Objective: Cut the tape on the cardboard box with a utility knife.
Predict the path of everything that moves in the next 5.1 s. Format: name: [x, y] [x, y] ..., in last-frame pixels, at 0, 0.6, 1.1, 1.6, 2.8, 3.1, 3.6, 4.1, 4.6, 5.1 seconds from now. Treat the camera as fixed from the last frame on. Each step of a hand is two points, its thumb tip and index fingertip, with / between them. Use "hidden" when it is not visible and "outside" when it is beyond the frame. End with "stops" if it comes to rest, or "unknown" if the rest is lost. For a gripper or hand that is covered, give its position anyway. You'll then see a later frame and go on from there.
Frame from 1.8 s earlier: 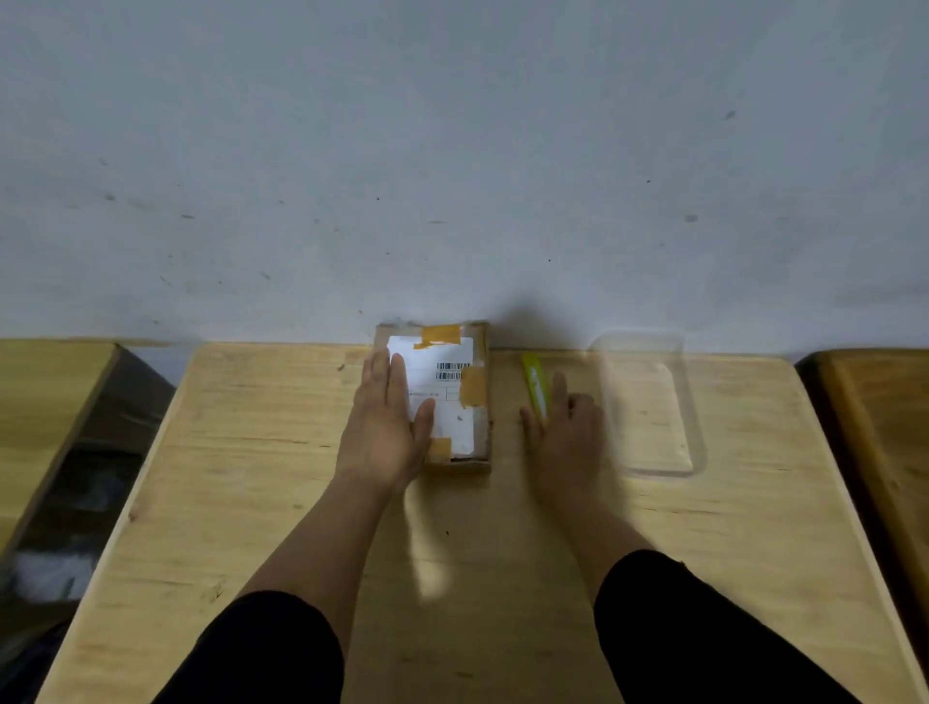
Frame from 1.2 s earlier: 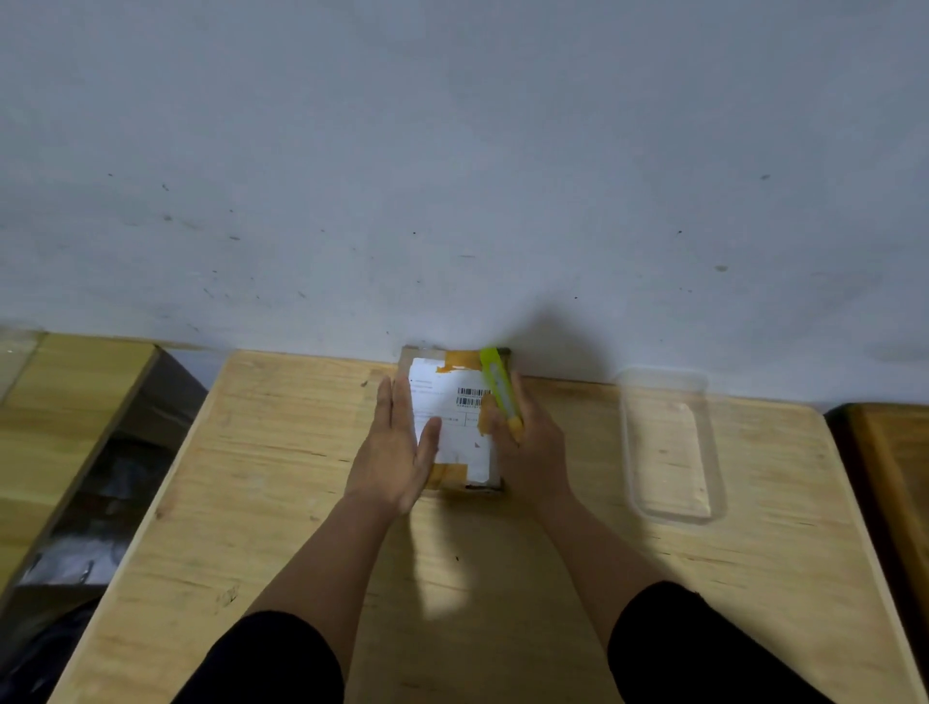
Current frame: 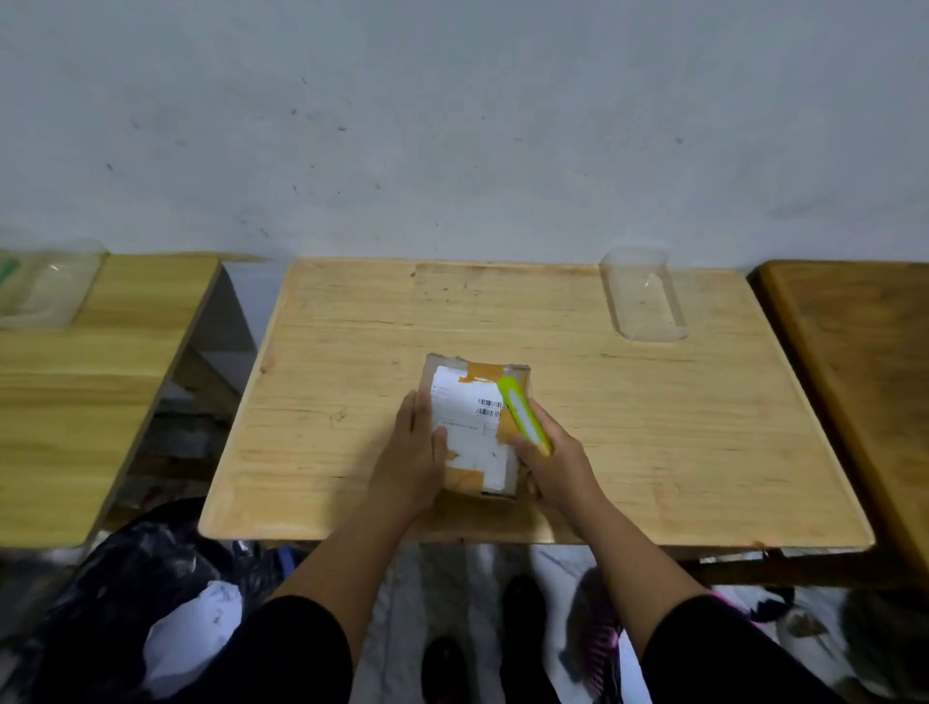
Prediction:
yellow-green utility knife: [525, 415] [526, 408] [523, 358] [509, 346] [556, 343] [530, 437] [497, 482] [508, 487] [541, 490] [554, 440]
right hand: [517, 435]/[523, 390] [525, 417]/[520, 406] [531, 357]/[525, 349] [522, 342]/[510, 337] [570, 341]/[557, 340] [544, 443]/[528, 429] [508, 489]/[490, 468] [519, 491]/[498, 466] [556, 496]/[539, 472] [558, 456]/[554, 439]

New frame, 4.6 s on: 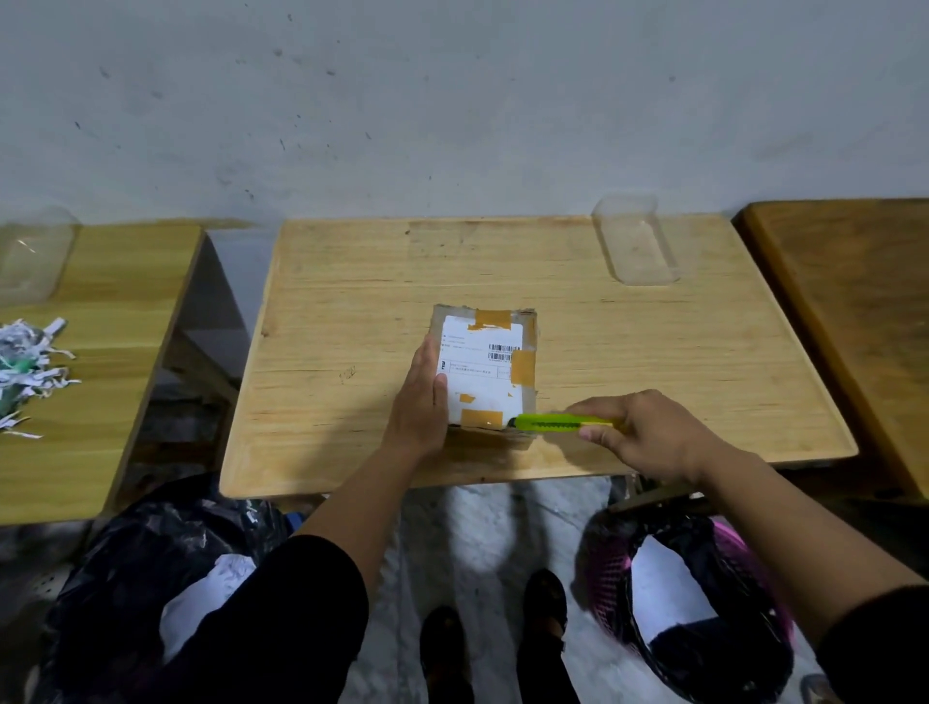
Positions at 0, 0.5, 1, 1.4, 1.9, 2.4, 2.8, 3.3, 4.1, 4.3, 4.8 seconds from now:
yellow-green utility knife: [562, 424] [567, 379] [565, 375] [566, 377] [567, 375] [578, 411] [562, 377] [543, 380] [583, 328] [581, 295] [573, 263]
left hand: [439, 368]/[429, 332] [447, 374]/[431, 337] [447, 372]/[431, 334] [448, 373]/[432, 335] [446, 373]/[430, 336] [440, 373]/[428, 336] [442, 373]/[428, 338] [444, 371]/[429, 336] [447, 371]/[431, 333] [450, 368]/[431, 335] [438, 374]/[429, 353]
right hand: [580, 424]/[559, 405] [575, 391]/[568, 378] [576, 381]/[571, 355] [580, 384]/[575, 356] [579, 381]/[569, 357] [593, 413]/[575, 391] [570, 379]/[571, 357] [554, 398]/[548, 356] [591, 351]/[597, 316] [592, 312]/[600, 289] [577, 273]/[575, 276]

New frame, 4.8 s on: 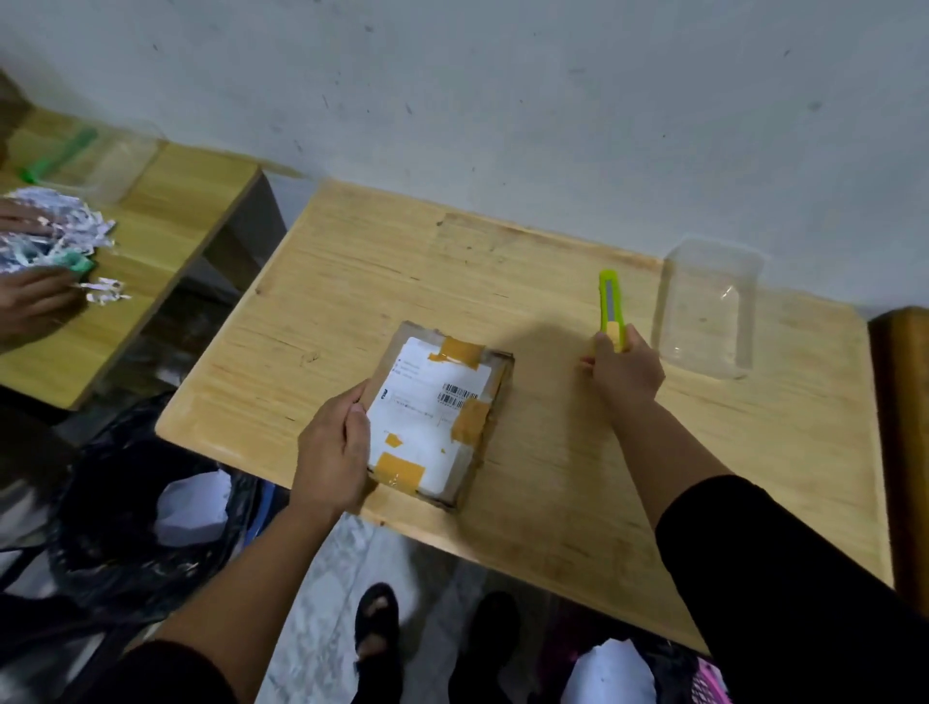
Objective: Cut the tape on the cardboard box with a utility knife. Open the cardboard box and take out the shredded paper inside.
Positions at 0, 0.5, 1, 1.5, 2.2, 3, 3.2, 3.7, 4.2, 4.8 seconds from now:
cardboard box with white label: [433, 414] [424, 415] [444, 391] [437, 383] [436, 376] [464, 346] stops
pile of white shredded paper: hidden hidden hidden hidden [441, 376] [461, 378] [466, 386] [469, 382] [518, 349] [679, 466]
left hand: [360, 402]/[374, 372] [369, 448]/[346, 406] [389, 367]/[356, 336] [407, 436]/[376, 337] [411, 415]/[395, 322] [457, 414]/[462, 315] [475, 409]/[471, 323] [470, 380]/[472, 335] [497, 378]/[500, 321] [650, 519]/[657, 438]
right hand: [602, 330]/[604, 331] [505, 351]/[493, 337] [496, 432]/[531, 390] [471, 436]/[510, 396] [504, 339]/[505, 336] [452, 419]/[459, 321] [465, 410]/[467, 322] [468, 379]/[473, 339] [510, 373]/[520, 321] [677, 482]/[687, 427]

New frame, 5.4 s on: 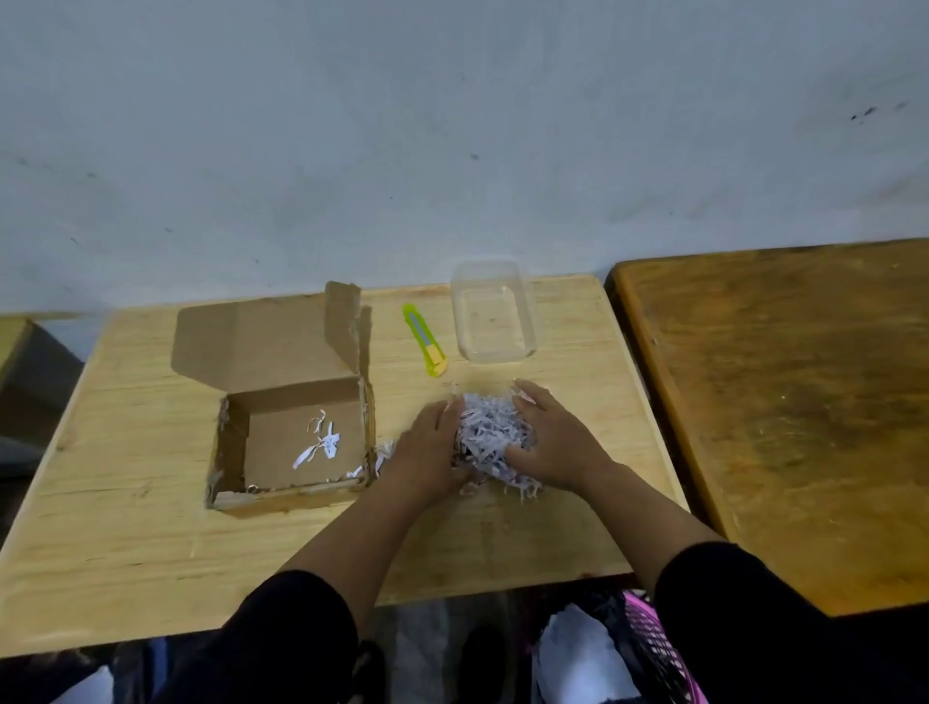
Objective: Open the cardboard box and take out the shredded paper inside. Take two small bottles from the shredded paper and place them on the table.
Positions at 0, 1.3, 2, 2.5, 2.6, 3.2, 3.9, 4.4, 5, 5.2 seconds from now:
pile of white shredded paper: [491, 435] [537, 423] stops
small clump of white paper shreds: [319, 441] [319, 441] [314, 449] [275, 439] [276, 443] [262, 455] [261, 452] [276, 439] [405, 412] [416, 415]
left hand: [479, 468]/[458, 391] [270, 463]/[208, 396] [272, 480]/[207, 398] [277, 482]/[207, 393] [277, 483]/[202, 396] [276, 482]/[197, 400] [273, 480]/[196, 400] [271, 481]/[193, 401] [272, 481]/[206, 398] [248, 453]/[207, 398]
right hand: [500, 445]/[512, 387] [326, 471]/[339, 401] [323, 449]/[283, 432] [272, 445]/[257, 434] [271, 466]/[248, 448] [259, 459]/[261, 466] [267, 451]/[242, 442] [276, 432]/[272, 437] [413, 414]/[408, 408] [414, 414]/[415, 399]

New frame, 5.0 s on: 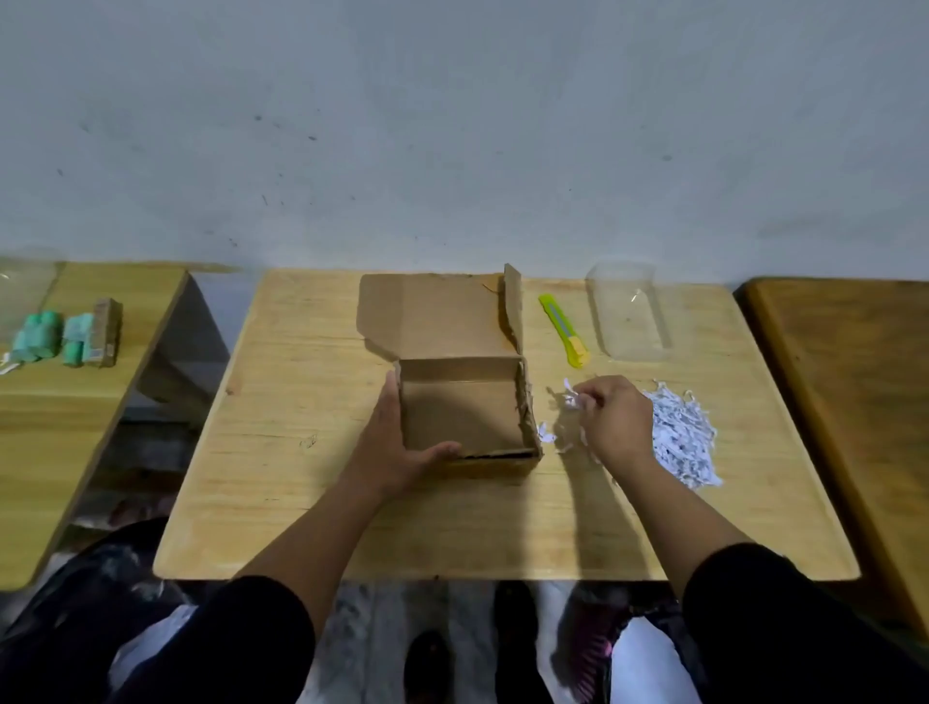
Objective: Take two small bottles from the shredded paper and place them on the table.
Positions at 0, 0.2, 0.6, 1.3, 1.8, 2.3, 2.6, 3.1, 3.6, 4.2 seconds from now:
pile of white shredded paper: [675, 435] [675, 435] [600, 429] [610, 428] [608, 433] [601, 443] [612, 438] [613, 436] [606, 435] [607, 445]
small mint-green bottle on cardboard strip: hidden hidden hidden [671, 413] [671, 413] [671, 413] [671, 413] [671, 413] [654, 416] [673, 432]
left hand: [465, 445]/[399, 361] [449, 416]/[405, 361] [595, 416]/[590, 383] [630, 383]/[629, 378] [593, 419]/[592, 393] [649, 421]/[614, 400] [663, 443]/[644, 421] [640, 459]/[607, 464] [626, 463]/[595, 398] [629, 462]/[599, 399]
right hand: [588, 400]/[578, 394] [592, 400]/[585, 387] [653, 432]/[647, 403] [706, 396]/[700, 387] [715, 427]/[712, 402] [687, 419]/[674, 400] [689, 438]/[682, 419] [702, 462]/[691, 440] [669, 417]/[661, 393] [676, 441]/[679, 421]

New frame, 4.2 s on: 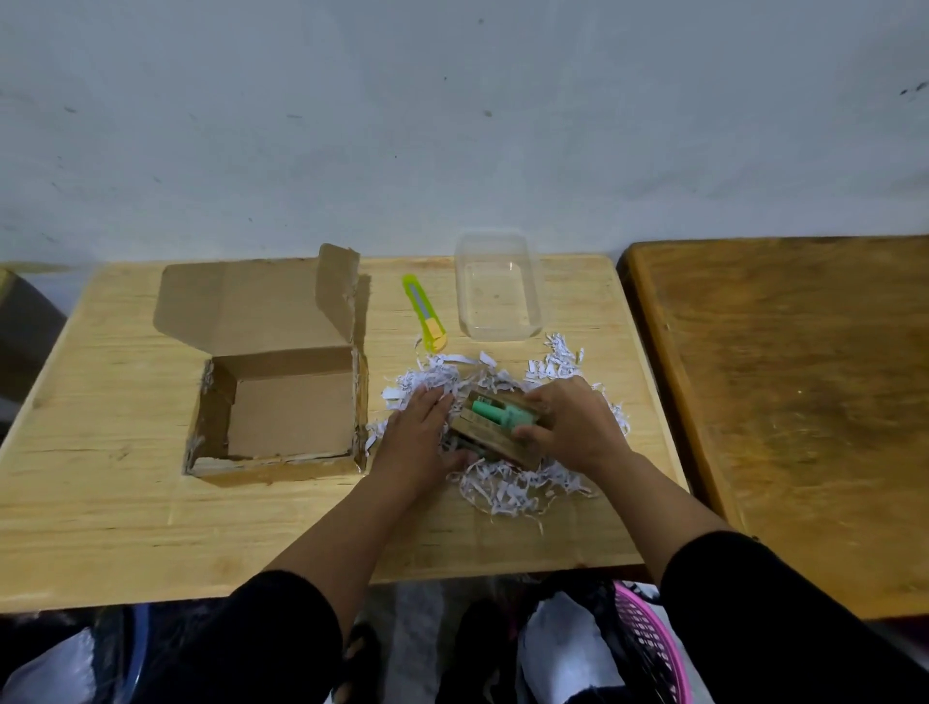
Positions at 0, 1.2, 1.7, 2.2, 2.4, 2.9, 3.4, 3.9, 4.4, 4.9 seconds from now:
small mint-green bottle on cardboard strip: [504, 415] [592, 323] [573, 303] stops
small mint-green bottle on cardboard strip: [491, 441] [491, 441] [491, 441] [491, 441] [491, 441] [486, 437] [485, 434] [540, 376] [576, 351] [572, 320]
right hand: [513, 423]/[523, 401] [587, 343]/[615, 329] [567, 314]/[590, 307] [576, 352]/[584, 345] [544, 392]/[545, 393] [492, 466]/[509, 427] [508, 445]/[516, 419] [556, 396]/[572, 384] [594, 361]/[612, 352] [589, 323]/[598, 339]

